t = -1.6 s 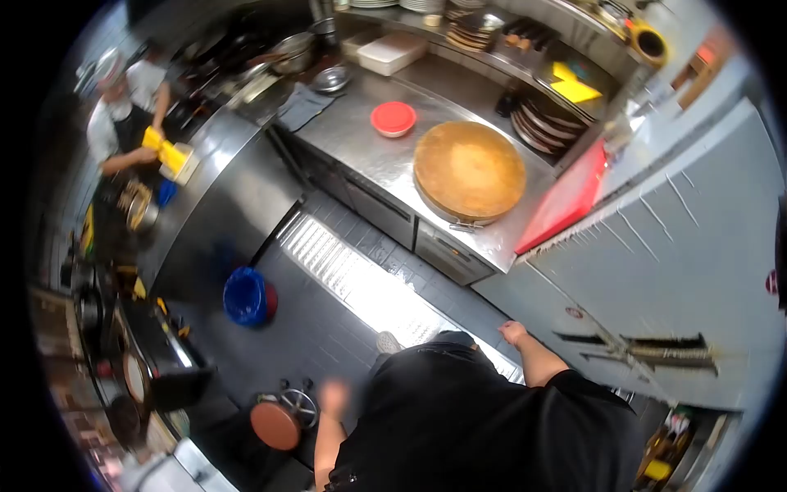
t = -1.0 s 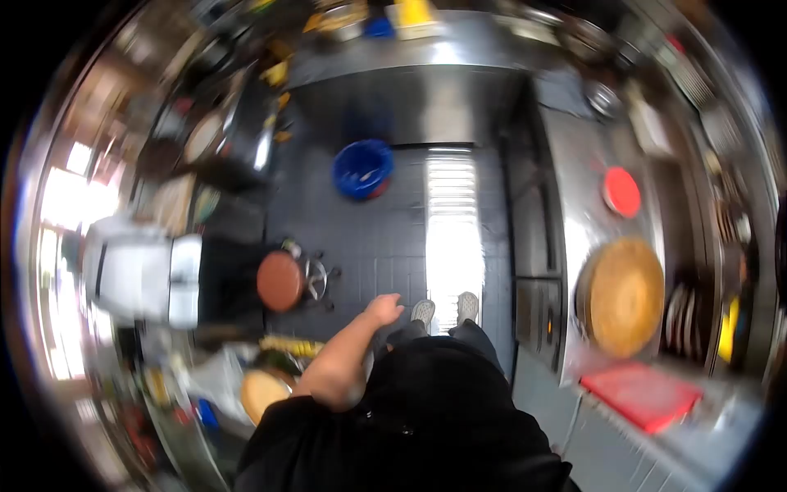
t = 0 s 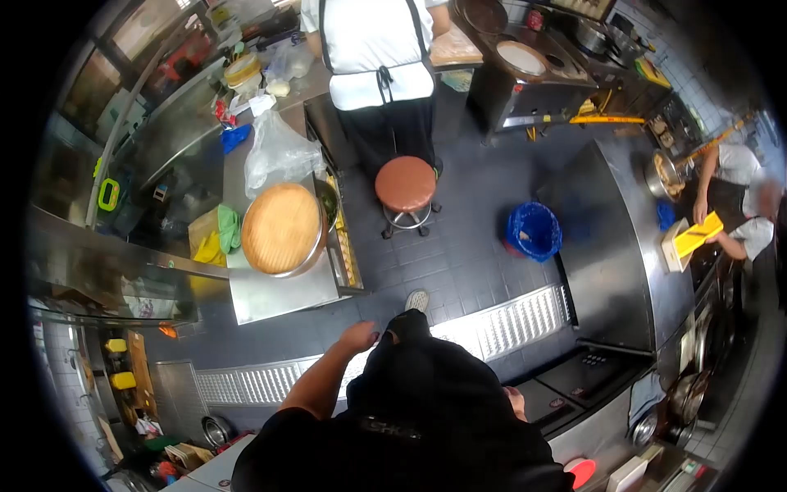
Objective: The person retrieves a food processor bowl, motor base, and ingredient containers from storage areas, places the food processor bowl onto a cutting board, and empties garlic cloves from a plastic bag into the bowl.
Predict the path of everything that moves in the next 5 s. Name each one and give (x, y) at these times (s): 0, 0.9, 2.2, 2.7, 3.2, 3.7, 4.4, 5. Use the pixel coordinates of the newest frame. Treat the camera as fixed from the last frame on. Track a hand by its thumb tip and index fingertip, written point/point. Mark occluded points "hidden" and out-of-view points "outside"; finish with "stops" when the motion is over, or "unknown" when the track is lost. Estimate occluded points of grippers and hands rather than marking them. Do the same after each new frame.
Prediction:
left hand: (376, 335)/(373, 325) (402, 279)/(393, 274) (471, 206)/(462, 202) (456, 232)/(444, 232) (472, 219)/(460, 217) (466, 227)/(454, 225) stops
right hand: (501, 389)/(506, 388) (524, 334)/(525, 332) (581, 265)/(580, 267) (586, 255)/(582, 258) (585, 256)/(584, 258) (582, 261)/(580, 264) (583, 254)/(579, 258) (583, 261)/(579, 264)

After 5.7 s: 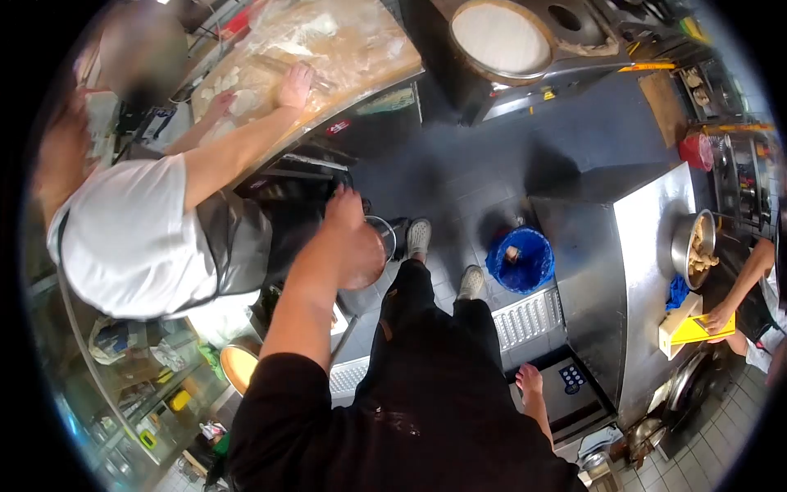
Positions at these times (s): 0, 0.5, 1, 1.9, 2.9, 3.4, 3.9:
steel fridge door with red sticker: (379, 123) (377, 122) (401, 151) (455, 134) (447, 116) stops
blue plastic bags: hidden hidden hidden (390, 119) (386, 126) (382, 130) (387, 139)
left hand: (355, 203)/(353, 198) (325, 160)/(322, 153) (427, 258)/(435, 246) (382, 142)/(376, 130) (374, 137)/(373, 132) (367, 137)/(367, 127) (373, 141)/(376, 137)
right hand: (523, 365)/(522, 361) (516, 361)/(514, 358) (461, 203)/(473, 189) (475, 146)/(474, 116) (487, 148)/(479, 110) (484, 147)/(477, 109) (479, 142)/(474, 105)

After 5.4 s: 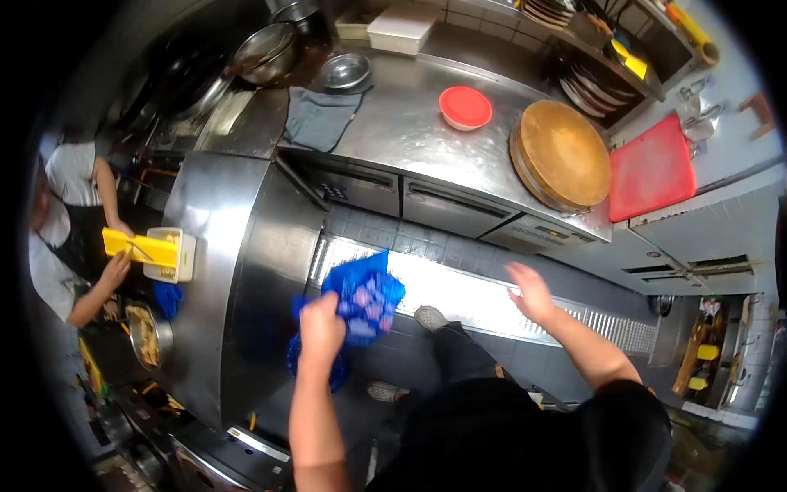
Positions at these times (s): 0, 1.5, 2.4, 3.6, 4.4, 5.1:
blue plastic bags: (362, 298) (386, 108) hidden hidden hidden hidden
left hand: (331, 312)/(333, 309) (393, 456)/(387, 458) (437, 479)/(439, 482) (473, 490)/(473, 488) (440, 461)/(447, 458) outside
right hand: (509, 290)/(509, 268) (524, 269)/(522, 260) (360, 406)/(349, 397) outside/(411, 490) (389, 441)/(373, 439) (392, 442)/(373, 442)

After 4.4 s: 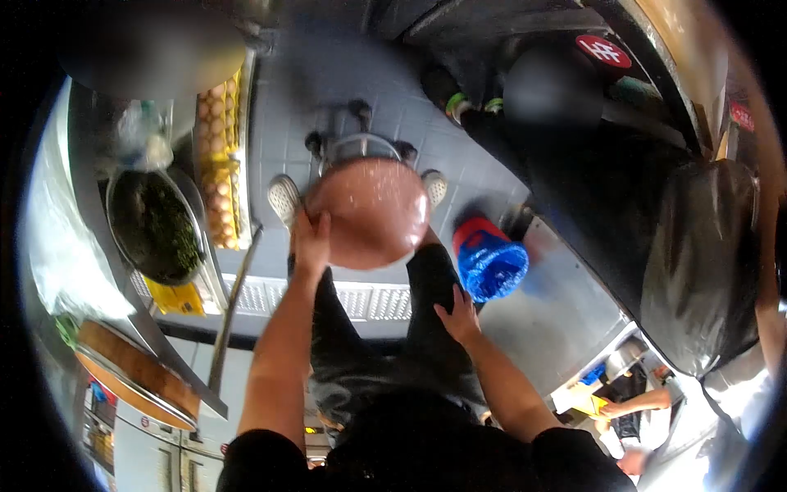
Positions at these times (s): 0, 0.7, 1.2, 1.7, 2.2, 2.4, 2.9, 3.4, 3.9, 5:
brown rolling stool: (368, 213) (378, 228) stops
steel fridge door with red sticker: outside outside (198, 117) (173, 149) stops
translucent plastic tray: hidden hidden hidden hidden hidden hidden (331, 9) (353, 47) (353, 52) (351, 56)
square lidded plastic container: hidden hidden hidden hidden hidden hidden hidden (331, 78) (338, 111) (322, 111)
open plastic tub of green herbs: hidden hidden hidden hidden hidden hidden hidden (321, 18) (323, 60) (333, 35)
pale green vegetable stalk: hidden hidden hidden hidden hidden hidden (356, 11) (351, 49) (360, 77) (364, 65)
left hand: (324, 216)/(307, 204) (475, 1)/outside (242, 187)/(218, 183) (259, 197)/(233, 200) (293, 171)/(288, 163) (296, 165)/(289, 157) (315, 167)/(307, 157) (307, 158)/(283, 142) (321, 154)/(312, 148) (306, 161)/(299, 140)
right hand: (437, 307)/(459, 284) (433, 306)/(460, 281) (433, 303)/(458, 280) (428, 172)/(437, 150) (366, 12)/(362, 13) outside (372, 16)/(372, 15) (386, 94)/(384, 87) (398, 129)/(393, 122) (399, 121)/(395, 114)

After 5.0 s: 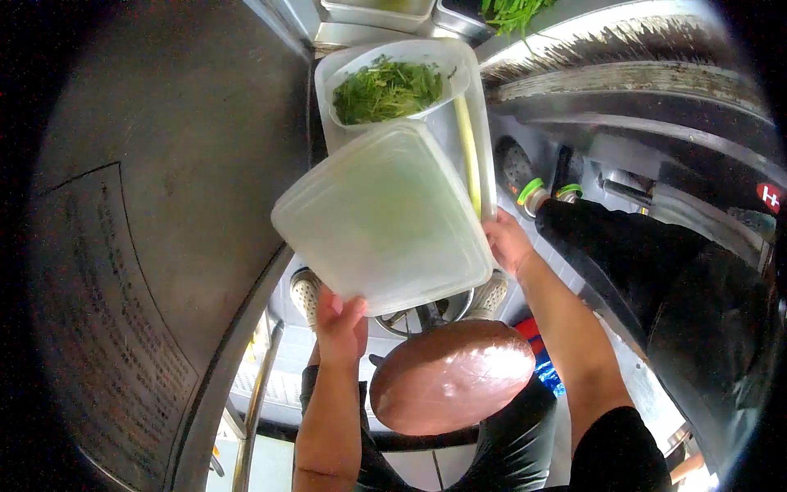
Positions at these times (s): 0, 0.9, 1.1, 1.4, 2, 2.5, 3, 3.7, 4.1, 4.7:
steel fridge door with red sticker: (166, 221) (166, 221) (166, 221) (166, 221) (166, 221) (273, 117) hidden hidden hidden hidden
translucent plastic tray: (453, 135) (387, 80) (384, 33) (413, 23) outside hidden hidden hidden hidden hidden
square lidded plastic container: (384, 219) (373, 228) (375, 227) (386, 228) (467, 340) outside outside outside outside outside
open plastic tub of green herbs: (389, 89) (400, 10) hidden hidden hidden hidden hidden hidden hidden hidden
pale green vegetable stalk: (470, 154) (457, 89) (450, 37) (439, 23) outside hidden hidden hidden hidden hidden
left hand: (361, 304)/(346, 263) (353, 312)/(337, 270) (353, 314)/(334, 269) (363, 308)/(346, 269) (408, 474)/(381, 458) outside outside outside outside outside
right hand: (480, 228)/(473, 214) (461, 142)/(457, 135) (447, 75)/(445, 72) (464, 35)/(459, 45) (564, 419)/(559, 298) outside outside outside outside outside

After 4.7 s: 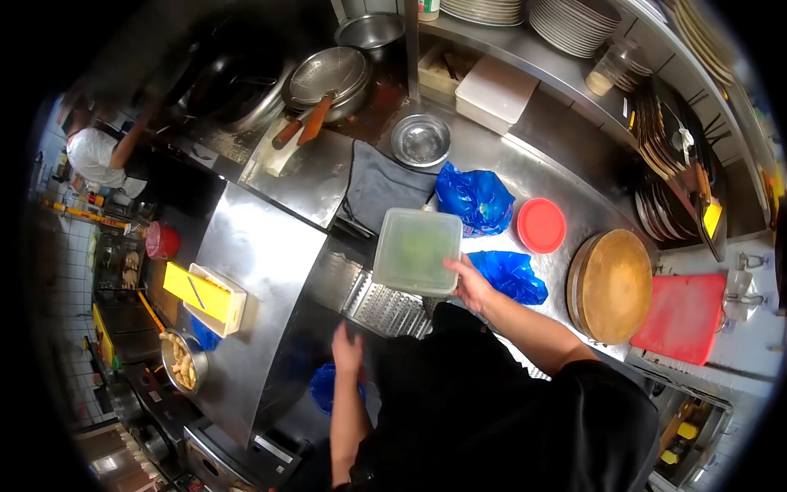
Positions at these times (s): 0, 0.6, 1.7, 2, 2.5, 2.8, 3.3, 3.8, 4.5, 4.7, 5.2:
square lidded plastic container: (418, 251) (407, 232) (414, 183) stops
white rectangular food container: (487, 113) (487, 113) (487, 113) (483, 113) (510, 126) (518, 123) (535, 131) (531, 124) (514, 107) stops
white rectangular lid: (497, 89) (497, 89) (497, 89) (495, 94) (522, 116) (529, 115) (542, 115) (544, 117) (541, 103) (546, 99) (539, 106)
left hand: (358, 336)/(344, 322) (371, 196)/(363, 185) (372, 216)/(374, 204) (382, 222)/(381, 209) (381, 216)/(381, 202) (379, 215)/(381, 202) stops
right hand: (447, 262)/(447, 250) (425, 257)/(454, 245) (515, 131)/(514, 143) (513, 113)/(513, 121) (563, 142)/(562, 145) (557, 137)/(572, 128) (585, 150)/(580, 135) (528, 126)/(515, 142) (519, 115)/(526, 115) (530, 105)/(536, 100) (513, 130)/(517, 122)

